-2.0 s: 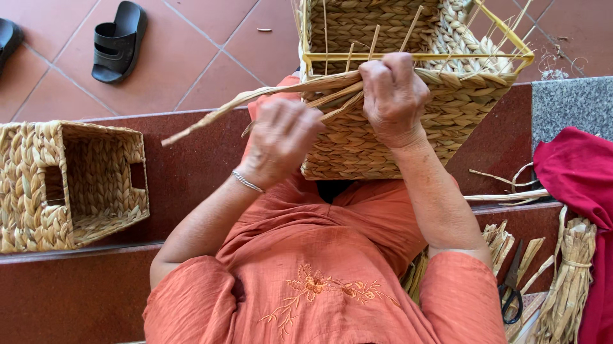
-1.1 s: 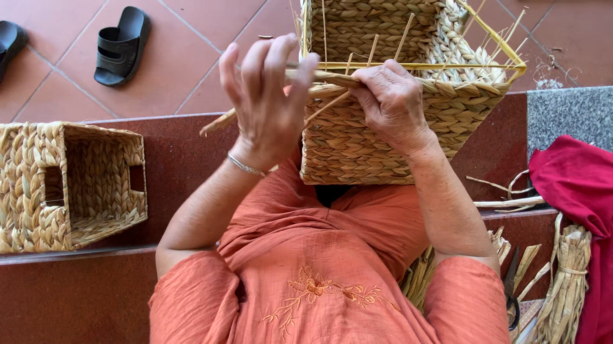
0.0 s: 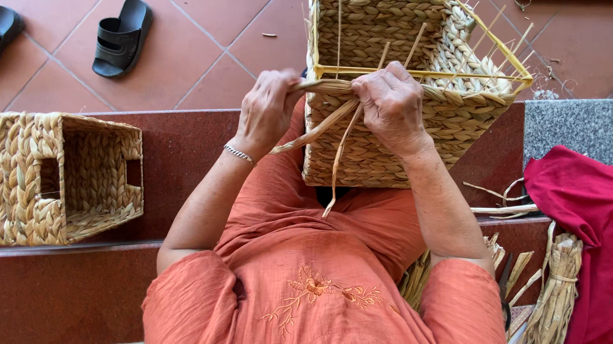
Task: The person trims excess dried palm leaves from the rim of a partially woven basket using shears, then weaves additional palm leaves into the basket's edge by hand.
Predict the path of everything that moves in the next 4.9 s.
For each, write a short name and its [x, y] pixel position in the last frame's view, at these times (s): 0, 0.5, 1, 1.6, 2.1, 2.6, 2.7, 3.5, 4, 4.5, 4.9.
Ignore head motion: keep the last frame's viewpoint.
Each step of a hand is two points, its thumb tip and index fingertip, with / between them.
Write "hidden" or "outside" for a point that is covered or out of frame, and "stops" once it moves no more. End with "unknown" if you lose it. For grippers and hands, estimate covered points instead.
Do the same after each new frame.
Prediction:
dried palm leaf weaving strands: [321, 91] [292, 90] [259, 62] [253, 64] [316, 106] [264, 91] [259, 96] [243, 46] [341, 72] [361, 57] [399, 71]
left hand: [307, 93]/[295, 74] [333, 135]/[320, 108] [317, 94]/[322, 87] [343, 127]/[338, 123] [305, 101]/[306, 90] [324, 131]/[306, 114] [330, 137]/[317, 110] [320, 70]/[316, 53] [332, 113]/[337, 98] [309, 94]/[322, 81] [331, 88]/[342, 86]
right hand: [351, 81]/[356, 82] [349, 72]/[345, 70] [345, 83]/[345, 74] [347, 80]/[348, 71] [340, 80]/[349, 85] [340, 74]/[346, 75] [338, 81]/[333, 79] [327, 101]/[334, 94] [340, 112]/[339, 103] [343, 112]/[339, 105] [331, 116]/[341, 113]

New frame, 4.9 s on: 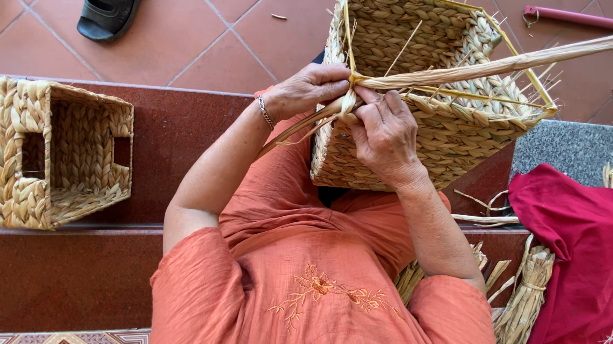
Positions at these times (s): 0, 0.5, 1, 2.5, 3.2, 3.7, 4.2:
partially woven basket with yellow rim frame: [420, 96] [415, 93] [412, 92] [405, 94] [410, 91] stops
dried palm leaf weaving strands: [421, 76] [424, 72] [374, 72] [304, 79] [322, 65] [334, 75] [332, 88]
left hand: [347, 85]/[358, 85] [338, 75]/[332, 79] [290, 70]/[301, 73] [234, 56]/[263, 73] [298, 58]/[298, 64] [340, 86]/[340, 48] [327, 83]/[320, 80]
right hand: [348, 115]/[359, 114] [361, 109]/[369, 101] [349, 97]/[364, 88] [357, 102]/[368, 88] [363, 105]/[372, 88] [372, 80]/[366, 60] [357, 79]/[356, 71]

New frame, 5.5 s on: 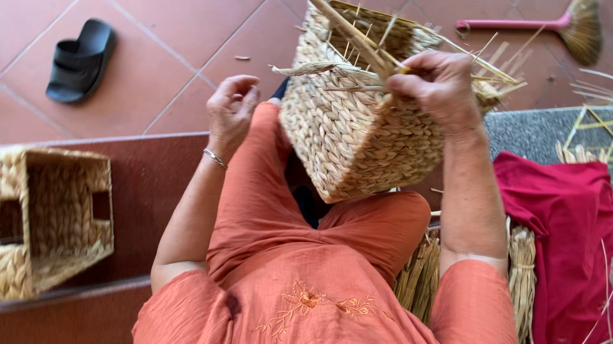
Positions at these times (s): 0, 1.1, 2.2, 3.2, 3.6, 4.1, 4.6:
partially woven basket with yellow rim frame: [378, 105] [367, 122] [375, 118] [368, 111] [363, 110] [368, 110] [371, 112]
dried palm leaf weaving strands: [354, 43] [383, 59] [375, 78] [357, 77] [351, 106] [367, 96] [383, 135]
left hand: [257, 90]/[255, 79] [342, 153]/[336, 105] [413, 129]/[428, 119] [415, 109]/[437, 79] [404, 111]/[411, 102] [428, 157]/[456, 152] [440, 95]/[439, 92]
right hand: [394, 77]/[396, 72] [458, 103]/[471, 74] [450, 107]/[458, 101] [450, 103]/[448, 96] [445, 88]/[447, 92] [446, 85]/[457, 87] [460, 100]/[446, 89]

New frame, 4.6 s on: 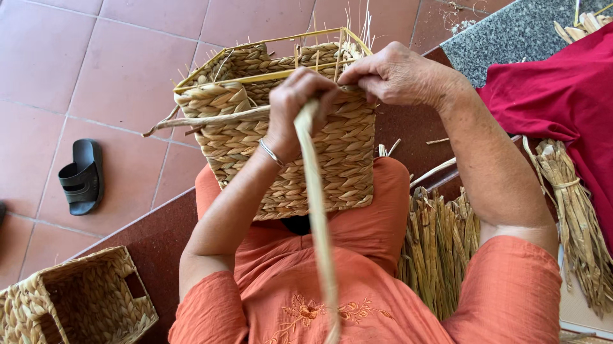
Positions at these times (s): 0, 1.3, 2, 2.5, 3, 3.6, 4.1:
dried palm leaf weaving strands: [306, 143] [303, 134] [283, 143] [253, 100] [284, 83] [300, 124] [281, 105]
left hand: [335, 90]/[331, 88] [321, 113]/[318, 91] [322, 134]/[323, 107] [302, 95]/[298, 87] [321, 82]/[318, 77] [298, 102]/[292, 98] [309, 144]/[307, 123]
right hand: [360, 83]/[343, 80] [340, 85]/[335, 85] [335, 77]/[351, 66] [341, 100]/[332, 86] [335, 84]/[331, 80] [326, 99]/[327, 93] [320, 81]/[324, 81]

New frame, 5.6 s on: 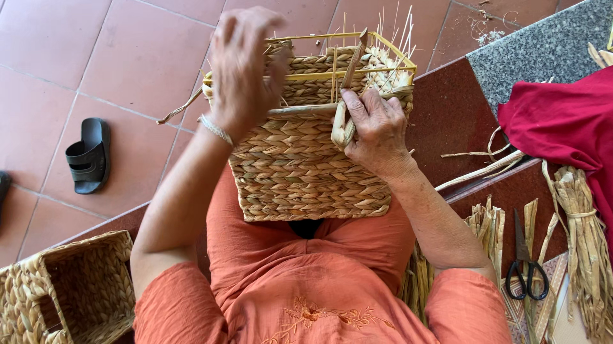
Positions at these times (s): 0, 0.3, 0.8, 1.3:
partially woven basket with yellow rim frame: [308, 129] [308, 124] [306, 114] [308, 124]
dried palm leaf weaving strands: [337, 115] [339, 119] [335, 134] [332, 142]
left hand: [275, 51]/[274, 32] [299, 79]/[290, 86] [299, 106]/[292, 110] [333, 116]/[349, 108]
right hand: [335, 120]/[347, 91] [322, 128]/[344, 93] [324, 138]/[339, 108] [321, 138]/[338, 114]

